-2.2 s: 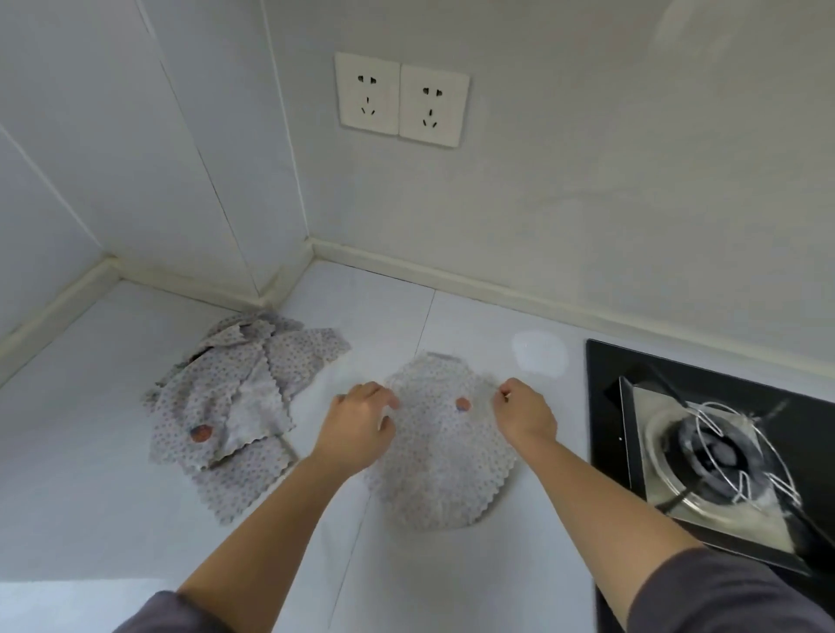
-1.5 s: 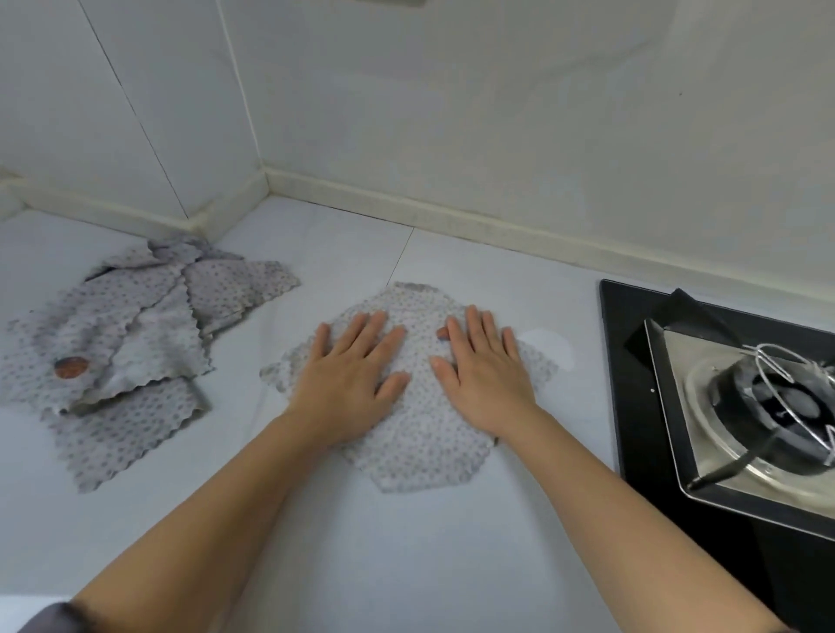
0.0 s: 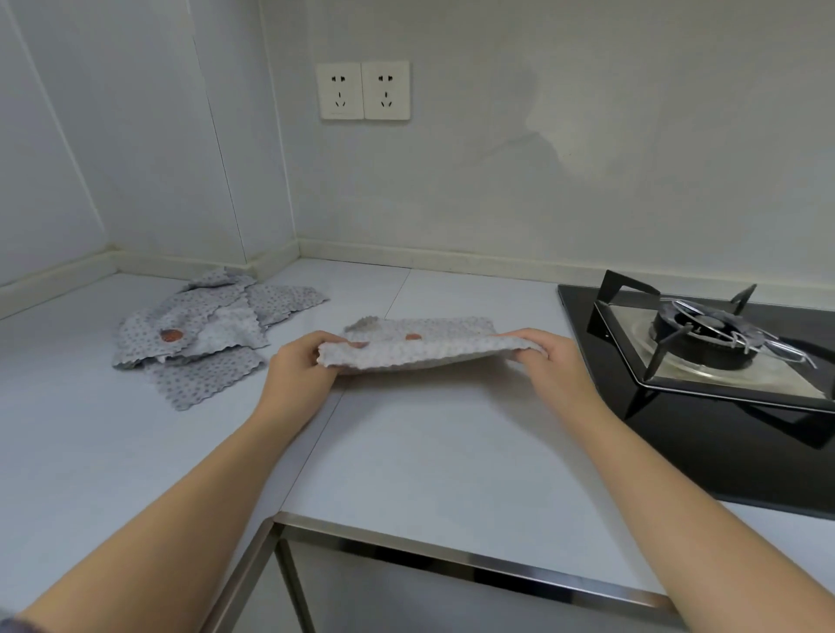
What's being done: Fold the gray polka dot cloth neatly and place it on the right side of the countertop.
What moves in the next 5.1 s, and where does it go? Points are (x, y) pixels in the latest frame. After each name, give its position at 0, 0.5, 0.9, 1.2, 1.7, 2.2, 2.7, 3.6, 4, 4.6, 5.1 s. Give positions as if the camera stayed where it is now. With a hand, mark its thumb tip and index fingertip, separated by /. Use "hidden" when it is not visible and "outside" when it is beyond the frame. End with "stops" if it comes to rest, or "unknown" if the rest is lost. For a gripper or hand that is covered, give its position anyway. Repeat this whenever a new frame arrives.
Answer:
gray polka dot cloth: (424, 346) (448, 402) (437, 401) (435, 402) (436, 407) (435, 402) (434, 386) (444, 375) (451, 378) (451, 380) (441, 347)
left hand: (338, 358)/(354, 353) (365, 374)/(342, 388) (350, 365)/(335, 368) (352, 361)/(347, 360) (350, 373)/(347, 368) (362, 376)/(344, 380) (336, 363)/(345, 356) (352, 344)/(343, 350) (366, 352)/(363, 356) (365, 364)/(361, 355) (320, 340)/(333, 333)
right hand: (511, 351)/(491, 351) (512, 368)/(534, 378) (516, 371)/(525, 378) (515, 359)/(522, 378) (505, 380)/(505, 381) (512, 362)/(514, 369) (524, 353)/(519, 331) (529, 327)/(531, 327) (532, 326)/(536, 322) (533, 327)/(536, 321) (540, 328)/(546, 313)

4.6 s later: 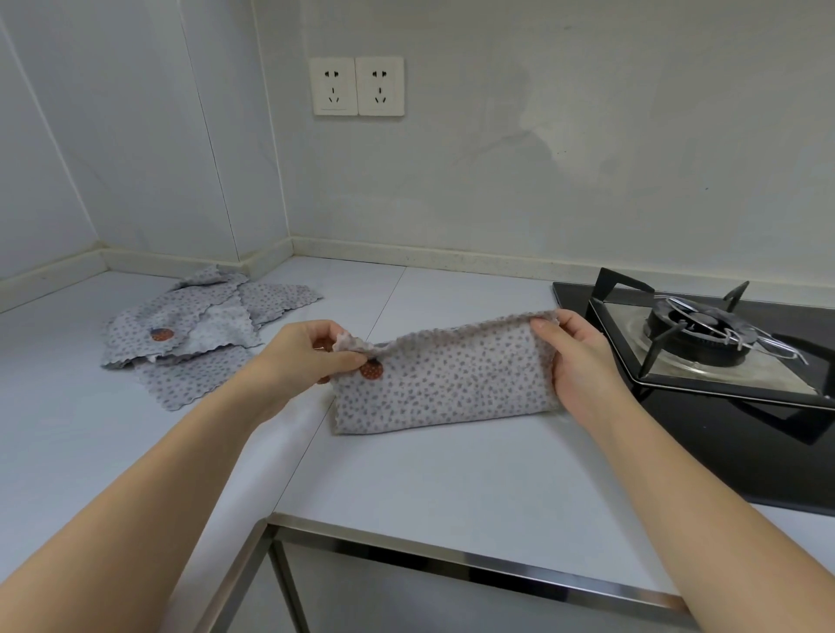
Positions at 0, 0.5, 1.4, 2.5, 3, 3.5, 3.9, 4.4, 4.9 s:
gray polka dot cloth: (446, 377) (437, 344) (420, 384) (423, 399) (419, 420) (423, 426) (439, 423) (446, 406) (456, 399)
left hand: (359, 361)/(356, 353) (313, 338)/(327, 330) (358, 414)/(354, 399) (331, 366)/(322, 374) (321, 363)/(331, 343) (351, 348)/(374, 316) (372, 335)/(399, 306) (418, 310)/(417, 327) (425, 334)/(428, 343)
right hand: (529, 323)/(532, 318) (535, 325)/(542, 310) (486, 408)/(479, 403) (468, 375)/(462, 385) (448, 376)/(456, 382) (446, 338)/(451, 314) (444, 334)/(439, 335) (467, 302)/(463, 307) (472, 303)/(465, 312)

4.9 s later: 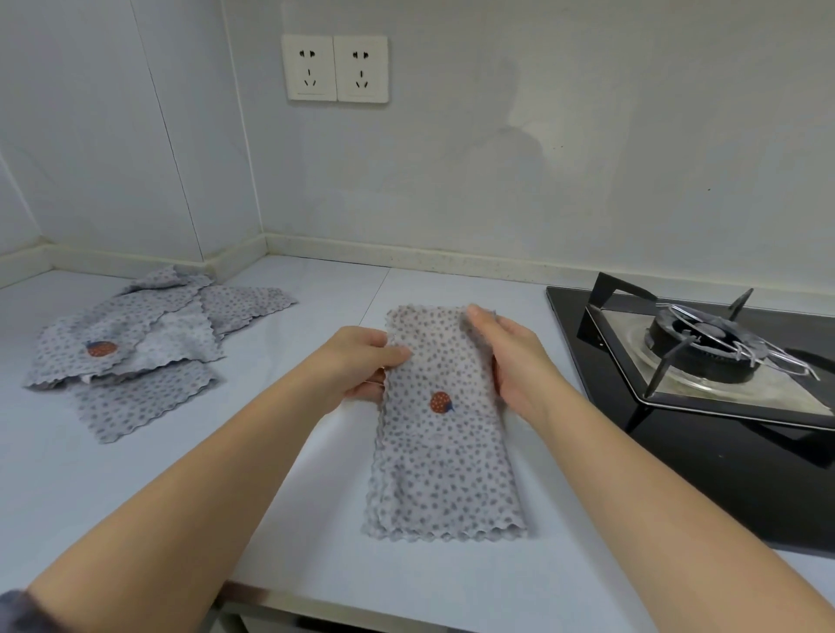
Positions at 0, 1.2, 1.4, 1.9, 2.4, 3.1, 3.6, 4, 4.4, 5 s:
gray polka dot cloth: (444, 423) (438, 407) (416, 401) (426, 373) (414, 386) (414, 370) (398, 344) (416, 381) (419, 393) (404, 356)
left hand: (410, 348)/(412, 357) (409, 348)/(410, 353) (389, 314)/(362, 316) (400, 316)/(392, 327) (379, 337)/(368, 327) (393, 337)/(398, 354) (394, 286)/(392, 286) (433, 307)/(433, 311) (453, 306)/(446, 323) (394, 287)/(405, 289)
right hand: (463, 314)/(455, 324) (472, 322)/(457, 334) (447, 354)/(476, 301) (463, 323)/(462, 321) (449, 353)/(446, 338) (460, 364)/(434, 337) (447, 328)/(444, 332) (449, 313)/(448, 324) (449, 315)/(450, 331) (413, 387)/(439, 396)

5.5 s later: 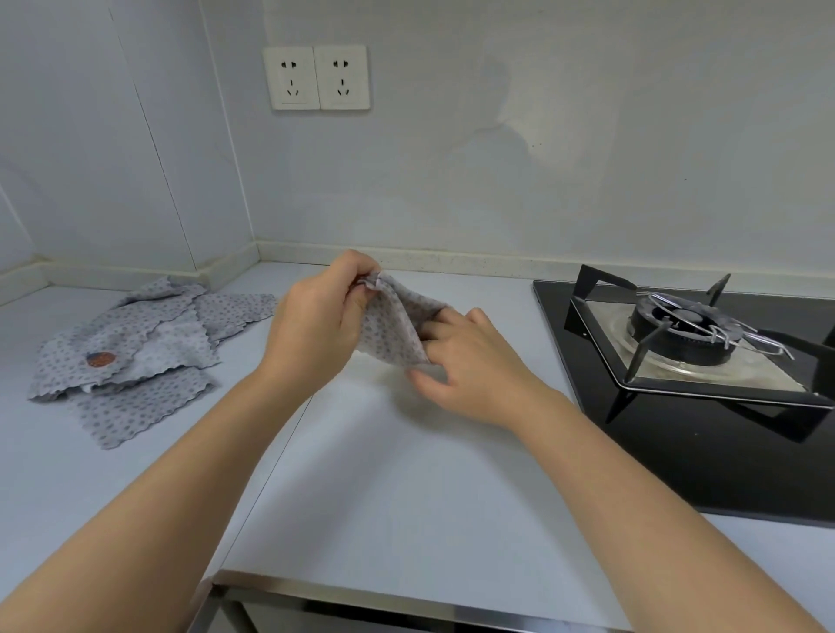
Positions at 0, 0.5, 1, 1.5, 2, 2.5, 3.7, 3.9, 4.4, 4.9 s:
gray polka dot cloth: (397, 324) (389, 340) (418, 363) (420, 341) (403, 342) (450, 351) (453, 372) (452, 372) (448, 386) (438, 407)
left hand: (363, 282)/(377, 277) (348, 278)/(356, 280) (388, 338)/(393, 349) (392, 359)/(390, 344) (369, 314)/(362, 311) (416, 355)/(426, 305) (409, 365)/(406, 346) (410, 372)/(421, 327) (412, 419)/(422, 403) (379, 431)/(393, 429)
right hand: (409, 367)/(413, 372) (429, 327)/(455, 334) (447, 313)/(449, 309) (445, 320)/(452, 316) (429, 360)/(439, 351) (462, 311)/(460, 299) (460, 308)/(451, 308) (458, 312)/(452, 311) (442, 316)/(444, 329) (427, 340)/(420, 351)

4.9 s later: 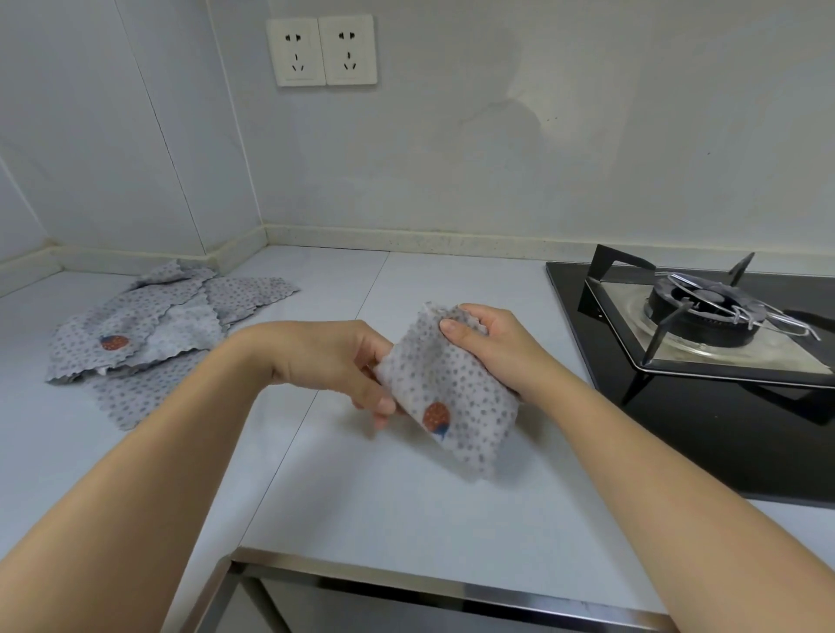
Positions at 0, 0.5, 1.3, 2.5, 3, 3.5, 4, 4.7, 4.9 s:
gray polka dot cloth: (451, 389) (458, 350) (432, 391) (444, 388) (443, 366) (448, 362) (449, 365) (431, 393) (431, 382)
left hand: (392, 413)/(407, 411) (443, 304)/(441, 312) (455, 357)/(459, 324) (331, 384)/(308, 420) (345, 318)/(344, 332) (355, 320)/(351, 326) (436, 357)/(421, 323) (428, 348)/(408, 347) (427, 315)/(411, 303)
right hand: (440, 322)/(433, 333) (442, 332)/(438, 349) (495, 269)/(490, 301) (554, 373)/(551, 396) (530, 324)/(531, 339) (548, 343)/(539, 334) (461, 360)/(475, 328) (493, 350)/(499, 328) (484, 327)/(503, 319)

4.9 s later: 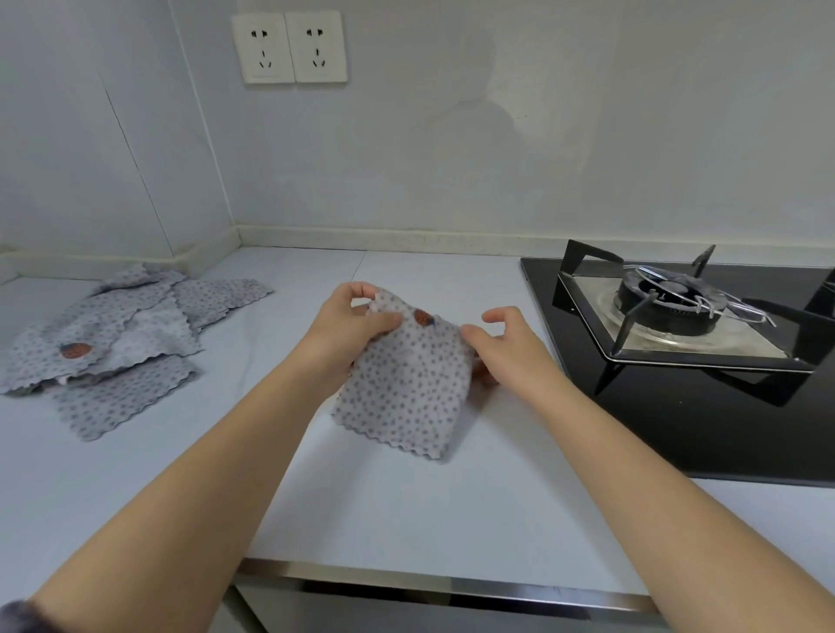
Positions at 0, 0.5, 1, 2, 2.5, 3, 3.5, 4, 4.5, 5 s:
gray polka dot cloth: (407, 378) (430, 355) (432, 345) (451, 336) (444, 345) (435, 344) (456, 334) (461, 344) (502, 258) outside
left hand: (401, 312)/(385, 300) (399, 309)/(411, 293) (410, 310)/(412, 316) (440, 320)/(440, 305) (441, 318)/(425, 320) (440, 312)/(422, 312) (430, 334)/(403, 331) (415, 306)/(417, 309) (448, 181)/(443, 216) outside
right hand: (458, 323)/(477, 315) (460, 327)/(471, 269) (443, 324)/(443, 314) (464, 311)/(465, 303) (452, 317)/(458, 295) (459, 316)/(459, 303) (485, 297)/(490, 298) (506, 288)/(514, 274) (547, 234)/(536, 253) outside

